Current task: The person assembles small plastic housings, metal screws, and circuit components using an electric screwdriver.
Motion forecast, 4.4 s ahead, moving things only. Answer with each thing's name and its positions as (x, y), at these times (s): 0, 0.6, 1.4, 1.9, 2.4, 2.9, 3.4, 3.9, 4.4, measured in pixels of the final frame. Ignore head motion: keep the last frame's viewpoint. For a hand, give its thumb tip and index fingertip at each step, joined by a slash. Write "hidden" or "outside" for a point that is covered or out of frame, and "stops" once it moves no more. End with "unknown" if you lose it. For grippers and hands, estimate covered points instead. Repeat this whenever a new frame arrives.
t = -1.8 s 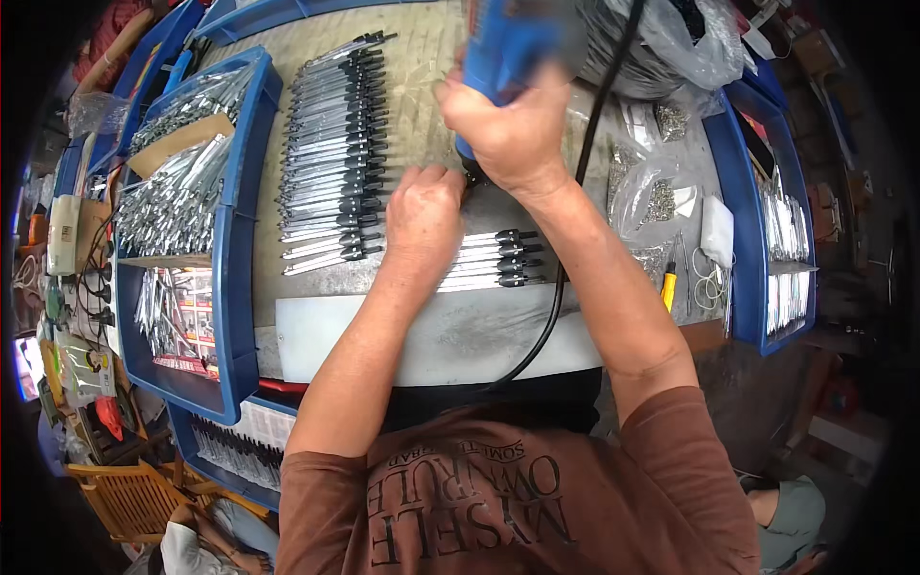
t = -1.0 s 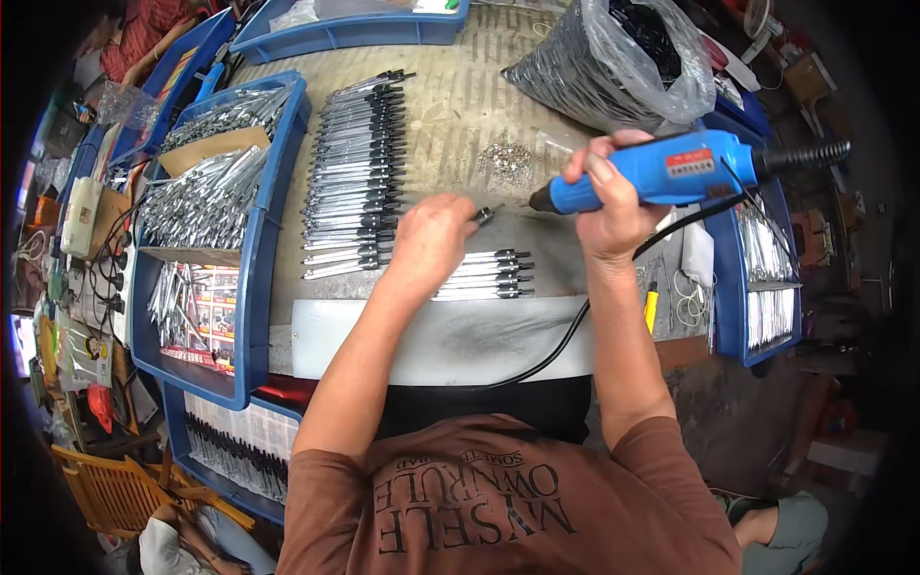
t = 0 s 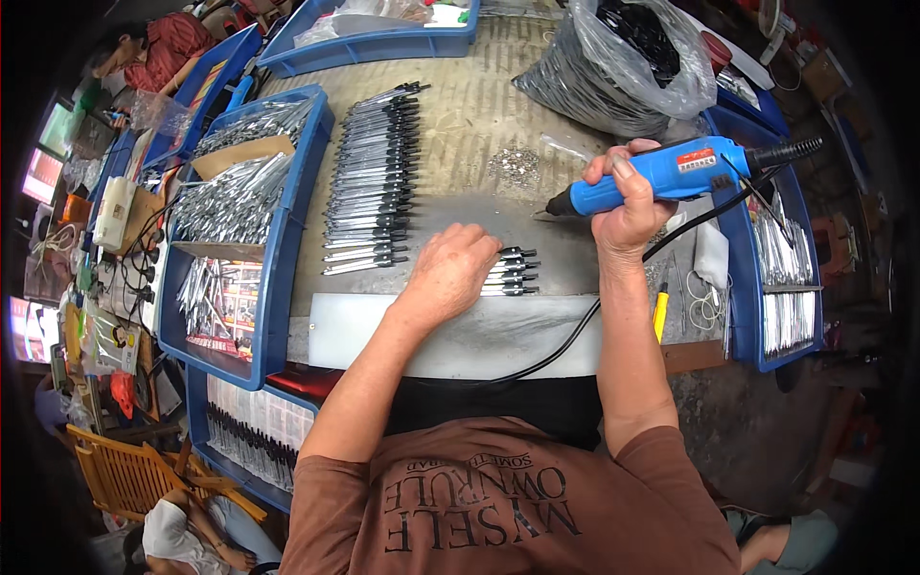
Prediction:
metal arm assembly with black plastic head: (362, 266) (362, 266) (362, 266) (369, 262) (372, 263) (469, 215) (493, 198) (477, 207) (477, 207)
left hand: (491, 256)/(491, 249) (454, 264)/(449, 247) (349, 283)/(339, 272) (361, 262)/(357, 254) (369, 269)/(366, 261) (462, 221)/(458, 216) (471, 200)/(478, 194) (468, 214)/(468, 203) (475, 213)/(471, 205)

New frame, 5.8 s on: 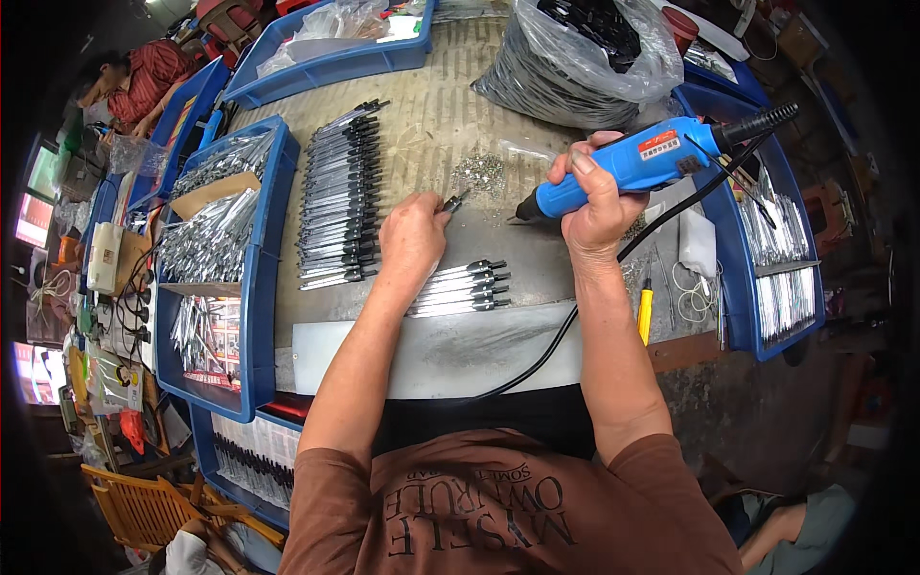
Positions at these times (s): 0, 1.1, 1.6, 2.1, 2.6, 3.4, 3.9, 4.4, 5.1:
blue electric screwdriver: (632, 162) (632, 162) (631, 161) (630, 160) (628, 159) (625, 159) (623, 159) (544, 131) (519, 126)
left hand: (446, 215)/(437, 207) (447, 217)/(437, 213) (437, 224)/(428, 218) (445, 217)/(436, 211) (447, 216)/(438, 210) (446, 221)/(436, 217) (439, 227)/(432, 220) (447, 228)/(442, 228) (446, 230)/(446, 227)

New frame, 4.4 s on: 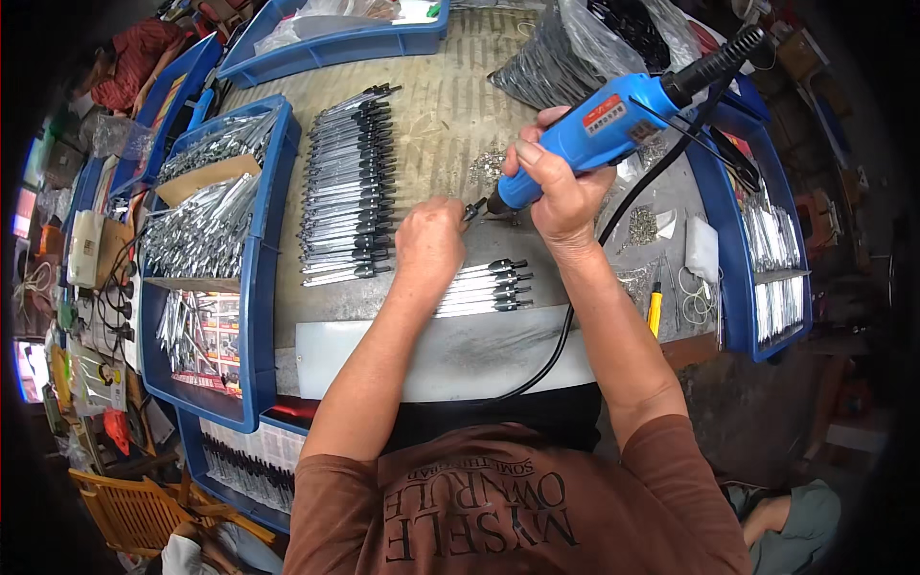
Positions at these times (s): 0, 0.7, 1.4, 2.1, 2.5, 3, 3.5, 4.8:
blue electric screwdriver: (586, 137) (560, 128) (503, 94) (621, 150) (625, 158) (581, 136) (574, 131) (600, 141)
left hand: (460, 223)/(455, 222) (459, 225)/(459, 222) (454, 230)/(461, 223) (469, 229)/(463, 226) stops
right hand: (528, 145)/(542, 115) (502, 141)/(518, 110) (449, 148)/(456, 128) (546, 156)/(570, 117) (561, 162)/(583, 125) (514, 154)/(531, 122) (510, 152)/(525, 120) (538, 148)/(556, 120)

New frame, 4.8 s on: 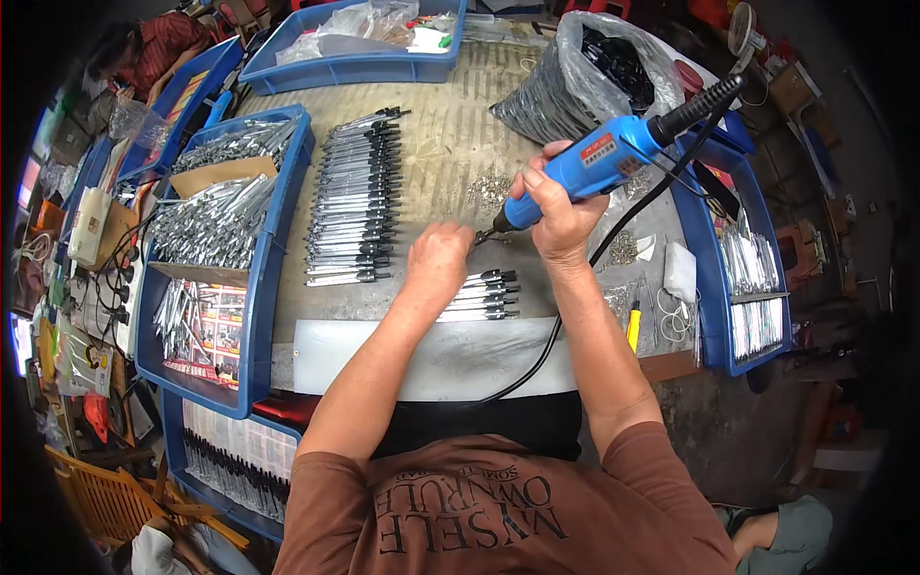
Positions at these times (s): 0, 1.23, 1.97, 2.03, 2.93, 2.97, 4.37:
blue electric screwdriver: (586, 167) (562, 157) (511, 142) (518, 130) (567, 141) (565, 140) (623, 171)
metal arm assembly with black plastic head: (474, 240) (474, 241) (474, 239) (475, 238) (481, 241) (480, 240) (453, 226)
left hand: (466, 244)/(463, 245) (467, 247)/(465, 246) (462, 245)/(467, 243) (462, 245)/(466, 244) (462, 250)/(478, 239) (462, 250)/(478, 239) (457, 230)/(457, 215)
right hand: (533, 171)/(550, 148) (504, 172)/(522, 145) (466, 180)/(477, 149) (466, 165)/(480, 139) (519, 143)/(533, 135) (517, 144)/(533, 136) (579, 162)/(593, 149)

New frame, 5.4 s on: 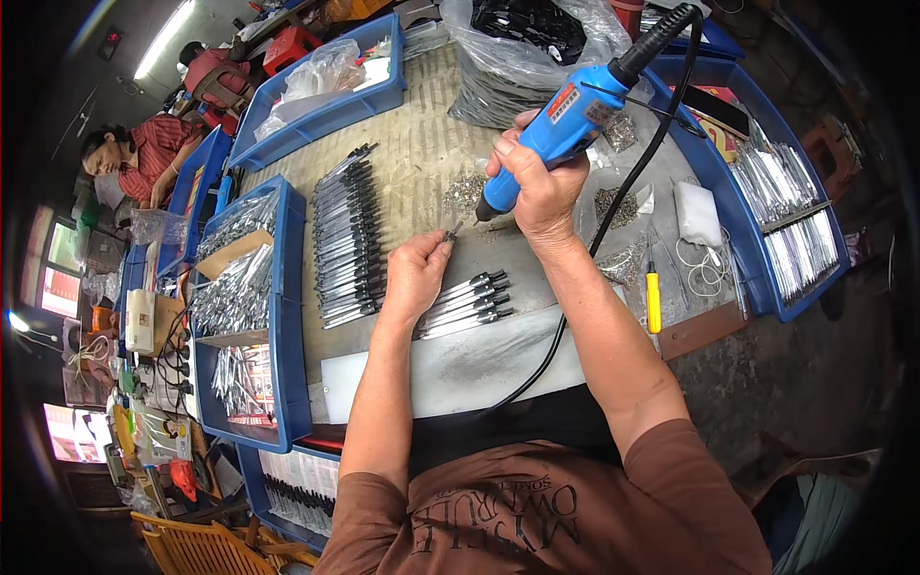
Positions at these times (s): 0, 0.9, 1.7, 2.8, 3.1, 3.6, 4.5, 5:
blue electric screwdriver: (558, 128) (560, 127) (558, 128) (547, 219) (547, 232) (539, 241) (547, 260) (547, 260)
metal arm assembly with black plastic head: (446, 241) (449, 244) (449, 243) (449, 271) (443, 298) (434, 323) (448, 341) (471, 353)
left hand: (448, 244)/(444, 233) (453, 249)/(446, 237) (454, 246)/(446, 237) (455, 274)/(458, 264) (454, 304)/(464, 292) (441, 334)/(451, 322) (452, 351)/(459, 338) (476, 361)/(485, 350)
right hand: (505, 141)/(518, 121) (507, 140)/(520, 122) (504, 141)/(519, 120) (528, 250)/(548, 215) (547, 260)/(561, 219) (542, 258)/(551, 224) (674, 259)/(678, 255) (681, 268)/(683, 266)

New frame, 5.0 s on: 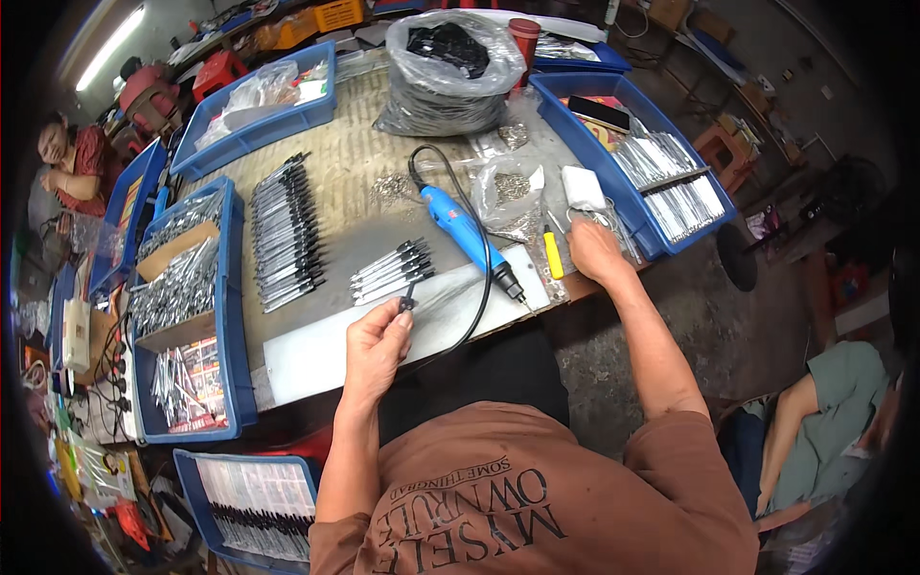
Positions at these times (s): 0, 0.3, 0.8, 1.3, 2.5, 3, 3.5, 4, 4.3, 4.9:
metal arm assembly with black plastic head: (404, 308) (407, 307) (411, 310) (415, 313) (414, 310) (394, 311) (382, 317) (385, 317) (389, 319) (391, 324)
metal tweezers: hidden hidden (586, 239) (441, 321) (440, 320) (422, 241) (412, 209) (578, 218) (572, 228) (566, 242)
right hand: (576, 235)/(577, 235) (570, 236)/(573, 234) (582, 217)/(583, 222) (478, 330)/(467, 318) (466, 330)/(458, 318) (449, 243)/(445, 235) (444, 212)/(445, 209) (582, 221)/(582, 217) (576, 230)/(579, 225) (458, 229)/(459, 216)

